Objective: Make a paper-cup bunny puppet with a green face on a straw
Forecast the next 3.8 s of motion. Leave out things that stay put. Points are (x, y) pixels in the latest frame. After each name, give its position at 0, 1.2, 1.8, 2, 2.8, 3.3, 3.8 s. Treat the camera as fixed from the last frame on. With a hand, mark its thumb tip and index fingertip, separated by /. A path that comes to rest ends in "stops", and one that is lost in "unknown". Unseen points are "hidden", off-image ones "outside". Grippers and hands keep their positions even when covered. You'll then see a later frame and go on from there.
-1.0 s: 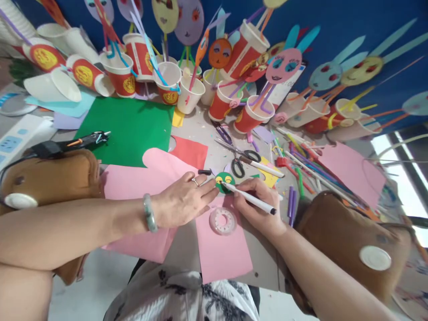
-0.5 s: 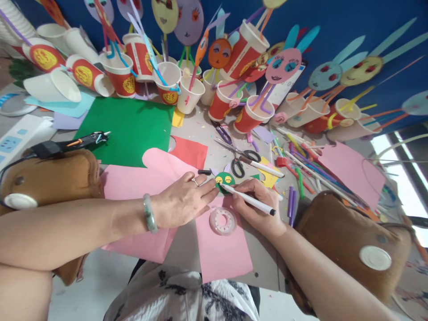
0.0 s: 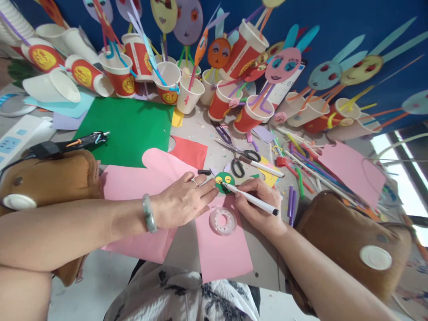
white marker pen with black end: (251, 198) (251, 197) (263, 193) (263, 193) (261, 193) stops
right hand: (238, 192)/(240, 194) (238, 192)/(240, 193) (248, 186)/(253, 191) (248, 186)/(252, 191) (247, 186)/(250, 189) stops

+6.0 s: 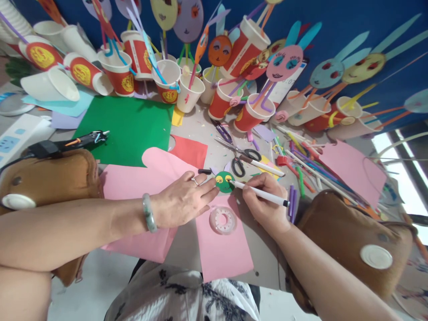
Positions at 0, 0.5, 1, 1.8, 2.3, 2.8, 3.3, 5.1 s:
white marker pen with black end: (259, 193) (261, 193) (275, 187) (267, 187) (263, 187) (261, 188) hidden (274, 185)
right hand: (246, 187)/(250, 191) (247, 187)/(252, 190) (260, 181)/(266, 186) unknown

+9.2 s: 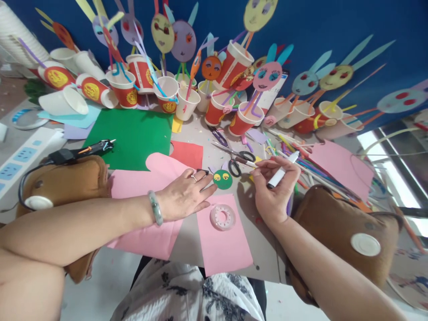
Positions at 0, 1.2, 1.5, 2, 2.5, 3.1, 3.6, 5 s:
white marker pen with black end: (283, 169) (281, 170) (283, 170) (307, 163) (313, 164) (293, 165) (307, 164) (263, 184)
right hand: (253, 172)/(273, 163) (253, 172)/(270, 163) (254, 173)/(272, 162) (268, 169)/(283, 159) (273, 171)/(291, 159) (266, 175)/(268, 166) (279, 172)/(278, 166) (248, 181)/(246, 171)

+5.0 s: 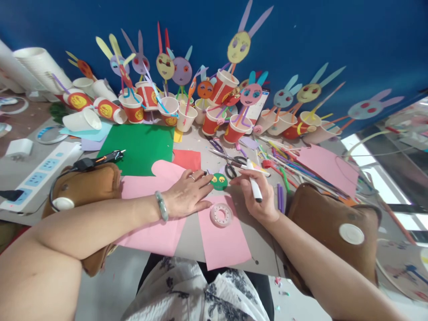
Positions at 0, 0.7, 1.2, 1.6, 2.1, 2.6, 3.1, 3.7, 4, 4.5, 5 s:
white marker pen with black end: (254, 182) (245, 187) (241, 188) (239, 188) (240, 189) (254, 186) (255, 185) (244, 183) (242, 182) (242, 182) (253, 177)
black marker cap: (205, 172) (205, 172) (205, 172) (205, 172) (205, 172) (205, 172) (205, 172) (205, 172) (205, 174) (209, 171) (217, 173)
left hand: (211, 202)/(211, 189) (213, 207)/(212, 190) (212, 207)/(212, 190) (212, 207)/(212, 190) (212, 206)/(211, 190) (212, 204)/(210, 191) (211, 202)/(210, 191) (213, 202)/(211, 191) (208, 179)/(205, 170) (208, 171)/(207, 171) (215, 176)/(217, 169)
right hand: (241, 180)/(239, 172) (232, 184)/(233, 186) (227, 187)/(230, 188) (226, 187)/(228, 188) (226, 186)/(228, 188) (239, 181)/(241, 182) (242, 179)/(241, 181) (234, 177)/(229, 170) (232, 178)/(226, 169) (233, 177)/(227, 168) (248, 172)/(245, 174)

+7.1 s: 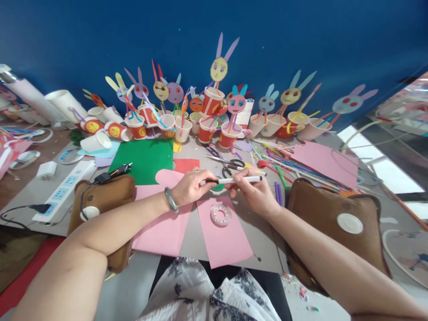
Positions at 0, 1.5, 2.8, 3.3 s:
white marker pen with black end: (239, 180) (219, 146) (207, 155) (222, 167)
left hand: (218, 184)/(219, 181) (201, 172)/(204, 167) (193, 171)/(201, 175) (194, 181)/(200, 188)
right hand: (232, 178)/(234, 183) (214, 162)/(214, 154) (212, 172)/(205, 165) (226, 179)/(218, 162)

